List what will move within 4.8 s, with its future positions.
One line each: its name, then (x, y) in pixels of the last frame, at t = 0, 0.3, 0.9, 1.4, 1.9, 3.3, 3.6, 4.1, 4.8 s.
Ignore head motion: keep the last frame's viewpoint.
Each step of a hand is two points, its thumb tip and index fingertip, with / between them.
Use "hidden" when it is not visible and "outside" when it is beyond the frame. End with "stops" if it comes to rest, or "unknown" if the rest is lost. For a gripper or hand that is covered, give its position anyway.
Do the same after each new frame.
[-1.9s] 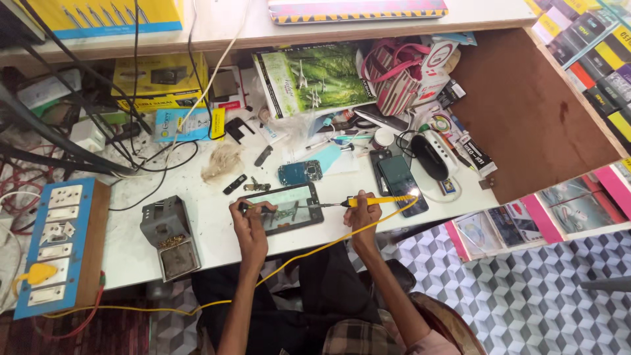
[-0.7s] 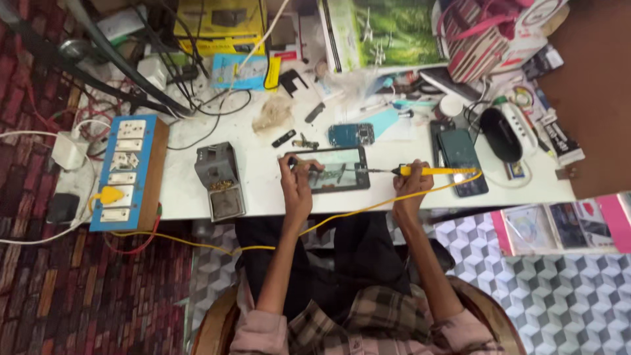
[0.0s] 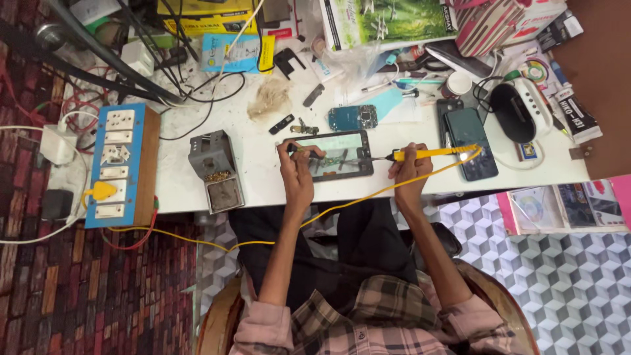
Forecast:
yellow soldering iron: (416, 154) (416, 154) (416, 156) (416, 157) (416, 157) (365, 153) (362, 140) (375, 138) (386, 143)
right hand: (415, 142)/(404, 152) (419, 144)/(409, 154) (419, 146)/(409, 155) (418, 145)/(410, 154) (417, 147)/(409, 156) (352, 142)/(361, 153) (350, 140)/(355, 146) (358, 138)/(363, 143) (372, 136)/(377, 144)

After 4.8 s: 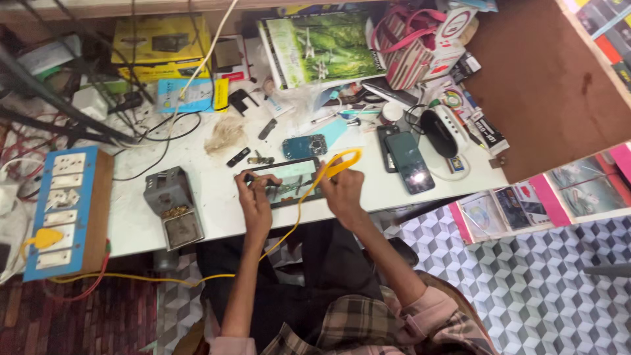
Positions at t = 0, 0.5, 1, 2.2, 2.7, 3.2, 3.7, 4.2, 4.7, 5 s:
yellow soldering iron: (333, 171) (334, 170) (331, 176) (352, 188) (365, 176) (368, 171) (364, 175) (361, 177) stops
right hand: (320, 165)/(326, 172) (317, 168)/(324, 177) (313, 169)/(323, 176) (340, 179)/(341, 188) (358, 172)/(358, 168) (366, 164)/(360, 173) (361, 167)/(357, 174) (355, 169)/(354, 181) stops

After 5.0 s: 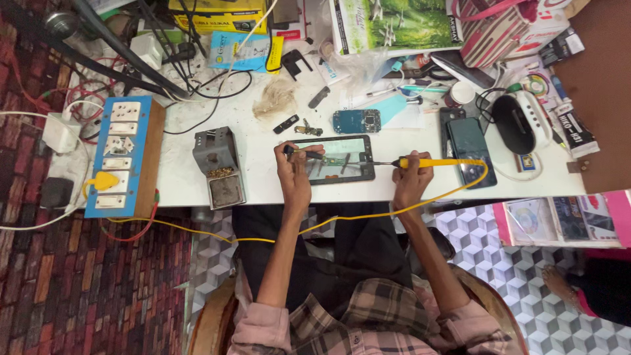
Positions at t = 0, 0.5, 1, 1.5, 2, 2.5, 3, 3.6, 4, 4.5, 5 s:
yellow soldering iron: (417, 163) (417, 163) (416, 163) (418, 162) (417, 162) (417, 163) (417, 163) (413, 167) (403, 160) (377, 160) (389, 152)
right hand: (416, 151)/(410, 163) (417, 151)/(411, 163) (416, 150)/(410, 163) (417, 152)/(410, 163) (417, 151)/(409, 162) (415, 152)/(409, 162) (417, 152)/(411, 164) (414, 155)/(408, 165) (394, 149)/(396, 161) (358, 153)/(367, 162) (365, 145)/(373, 155)

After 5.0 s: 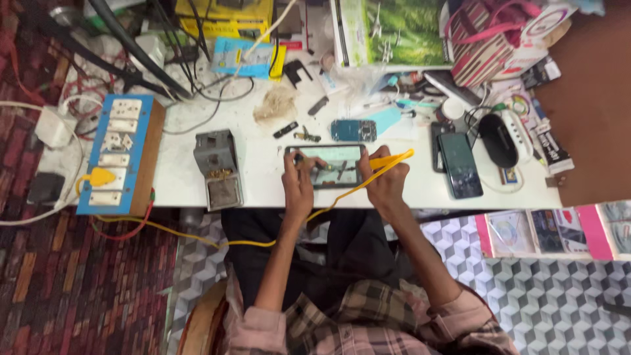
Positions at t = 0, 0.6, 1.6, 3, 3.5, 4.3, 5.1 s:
yellow soldering iron: (383, 162) (394, 177) (416, 185) (415, 180) (415, 187) (414, 167) (410, 168)
small black and yellow screwdriver: (309, 161) (295, 160) (307, 160) (304, 153) (306, 162) (298, 155) (300, 154)
left hand: (306, 160)/(305, 153) (295, 157)/(292, 154) (305, 158)/(306, 157) (302, 151)/(300, 148) (304, 157)/(302, 156) (297, 149)/(295, 147) (296, 151)/(295, 147)
right hand: (360, 154)/(367, 164) (384, 162)/(386, 172) (411, 174)/(411, 179) (409, 177)/(408, 167) (414, 180)/(402, 177) (415, 158)/(409, 165) (409, 159)/(403, 169)

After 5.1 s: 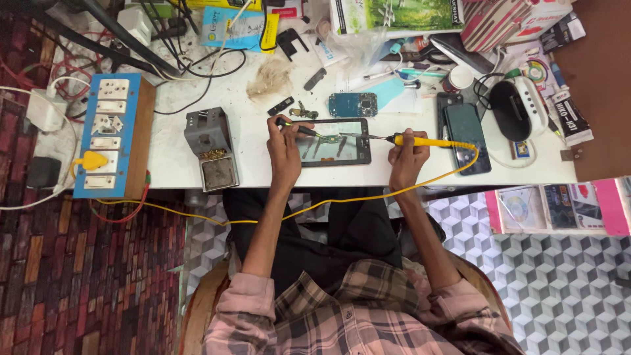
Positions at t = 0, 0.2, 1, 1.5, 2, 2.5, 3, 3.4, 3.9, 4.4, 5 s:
small black and yellow screwdriver: (296, 127) (294, 132) (294, 127) (308, 119) (300, 126) (300, 122) (302, 125) (303, 124) (304, 123) (295, 122) (301, 124)
left hand: (292, 124)/(291, 120) (290, 127)/(287, 123) (288, 123)/(289, 121) (303, 112)/(304, 111) (293, 119)/(295, 118) (292, 117)/(295, 115) (294, 118)/(296, 119) (295, 117)/(297, 119) (297, 117)/(298, 117) (289, 119)/(292, 111) (298, 120)/(296, 118)

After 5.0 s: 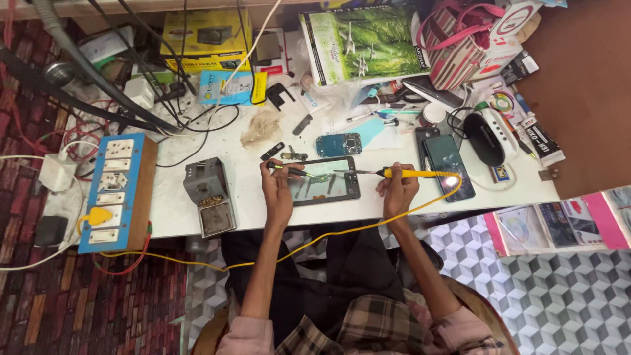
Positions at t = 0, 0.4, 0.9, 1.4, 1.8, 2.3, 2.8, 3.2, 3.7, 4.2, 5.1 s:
right hand: (398, 163)/(392, 173) (398, 164)/(392, 170) (396, 163)/(390, 170) (394, 163)/(387, 169) (395, 161)/(387, 170) (396, 160)/(389, 168) (396, 161)/(388, 169) (397, 162)/(390, 170) (394, 161)/(387, 170) (392, 162)/(386, 171) (382, 163)/(381, 171)

